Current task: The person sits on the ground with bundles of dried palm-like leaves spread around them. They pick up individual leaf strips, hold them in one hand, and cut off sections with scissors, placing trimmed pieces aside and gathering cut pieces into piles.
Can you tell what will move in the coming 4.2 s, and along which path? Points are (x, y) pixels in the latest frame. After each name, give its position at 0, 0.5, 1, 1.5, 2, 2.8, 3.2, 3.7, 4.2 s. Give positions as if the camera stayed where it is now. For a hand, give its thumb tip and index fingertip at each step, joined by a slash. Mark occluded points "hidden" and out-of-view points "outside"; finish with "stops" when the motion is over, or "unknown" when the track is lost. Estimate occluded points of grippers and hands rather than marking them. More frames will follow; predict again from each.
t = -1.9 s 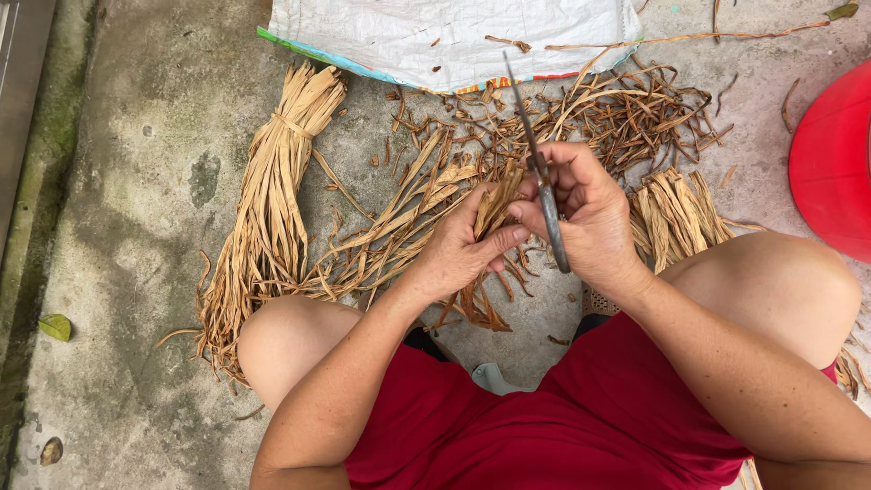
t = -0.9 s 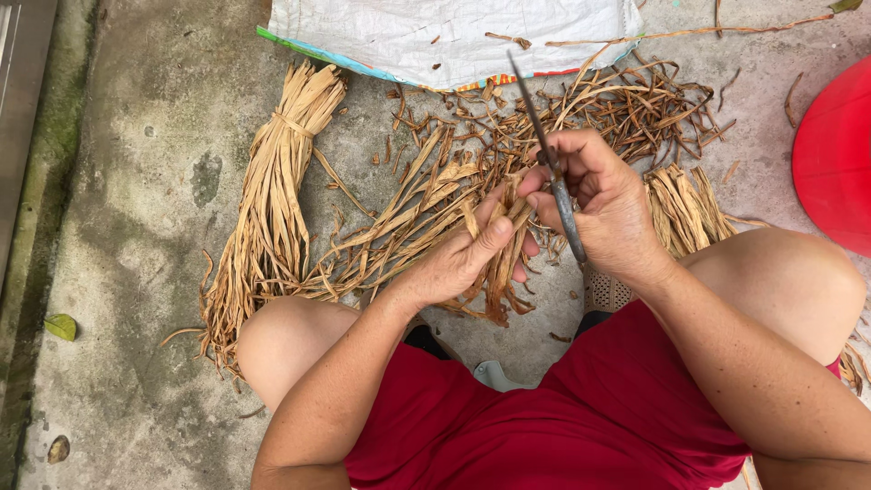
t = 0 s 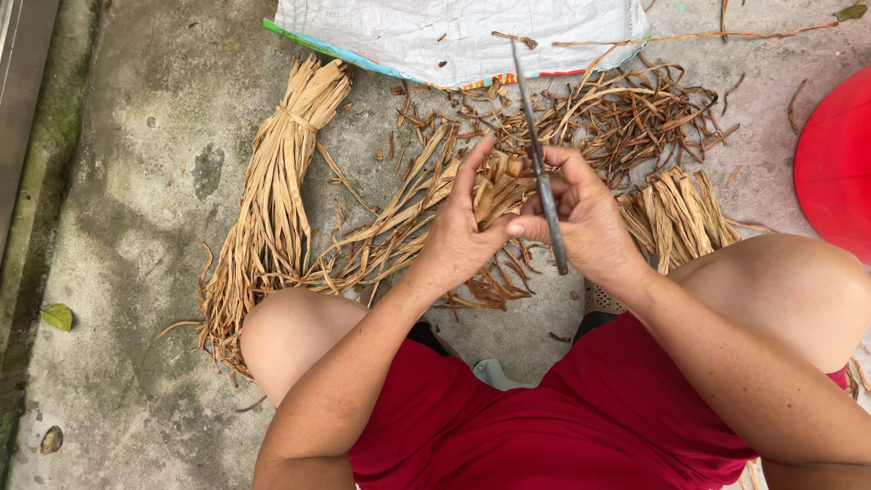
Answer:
metal scissors: (538, 163) (551, 158) (867, 169) hidden hidden (772, 193) (740, 172) (680, 133) (620, 171)
bunch of dried leaf strips: (498, 201) (527, 191) (658, 194) (848, 356) outside hidden hidden hidden hidden
bunch of broad dried leaf strips: hidden hidden hidden hidden hidden (423, 221) (423, 221) (421, 212) (342, 175)
left hand: (516, 217)/(482, 136) (529, 224)/(498, 135) (512, 225)/(517, 201) (477, 232)/(471, 183) (461, 259)/(457, 229) (404, 237)/(403, 230) (442, 237)/(434, 204) (446, 224)/(435, 206) (372, 205)/(379, 189)
right hand: (514, 226)/(530, 156) (517, 209)/(535, 158) (745, 187)/(804, 154) unknown

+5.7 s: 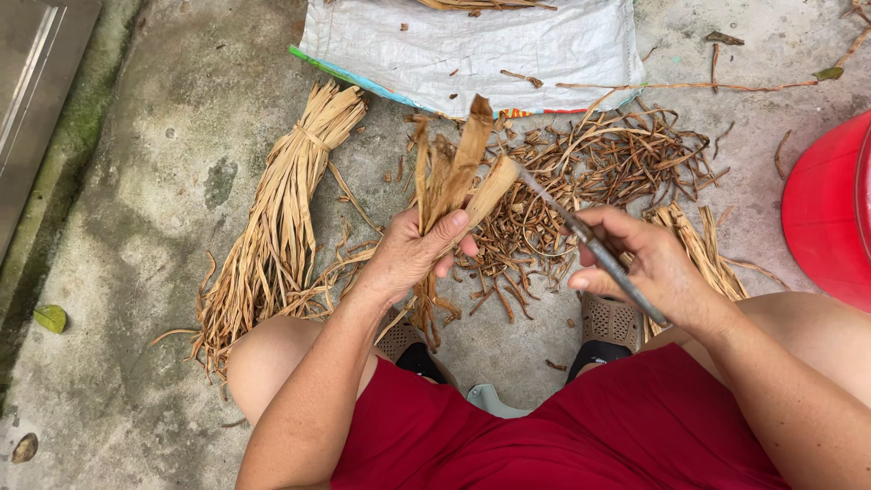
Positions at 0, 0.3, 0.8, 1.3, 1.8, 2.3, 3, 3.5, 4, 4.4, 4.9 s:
metal scissors: (574, 225) (586, 209) (584, 215) (560, 236) (556, 241) (569, 228) (563, 234) (571, 222) (567, 229) (590, 207) (553, 232)
bunch of broad dried leaf strips: (442, 197) (454, 199) (468, 214) (453, 218) (467, 230) (467, 234) (482, 260) (475, 252) stops
left hand: (462, 213)/(476, 217) (466, 203)/(478, 221) (474, 219)/(468, 249) (459, 204)/(470, 240) (482, 228)/(467, 271) (478, 231)/(465, 268) (503, 257)/(475, 282) (486, 253)/(459, 288) (498, 251)/(503, 265) (506, 261)/(504, 264) (511, 278)/(509, 255)
right hand: (571, 285)/(568, 231) (576, 264)/(582, 211) (574, 263)/(574, 223) (556, 282)/(563, 244) (553, 287)/(557, 249) (562, 282)/(565, 236) (558, 291)/(567, 226) (568, 273)/(575, 247) (560, 272)/(570, 233) (568, 258)/(579, 218) (553, 284)/(565, 234)

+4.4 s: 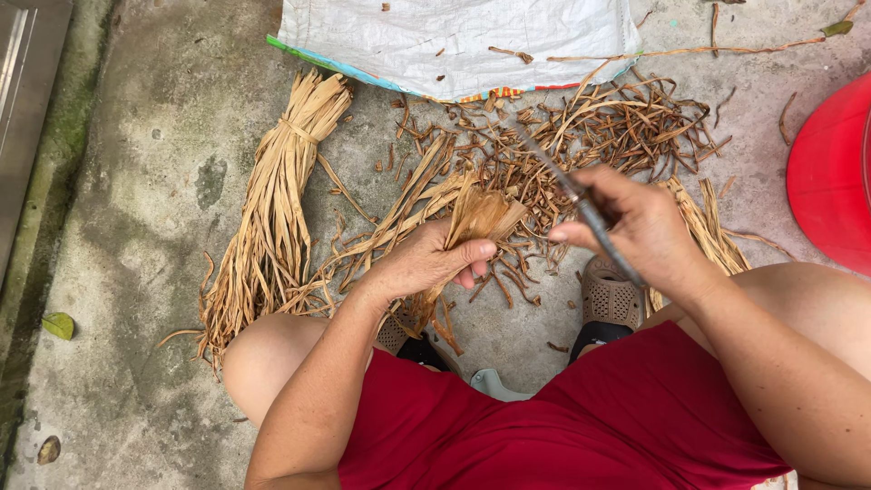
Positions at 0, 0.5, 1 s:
metal scissors: (572, 188) (536, 216) (541, 205)
left hand: (491, 246)/(491, 249) (497, 263)/(496, 240) (513, 255)/(501, 246)
right hand: (550, 241)/(562, 199) (537, 268)/(548, 216) (534, 258)/(530, 202)

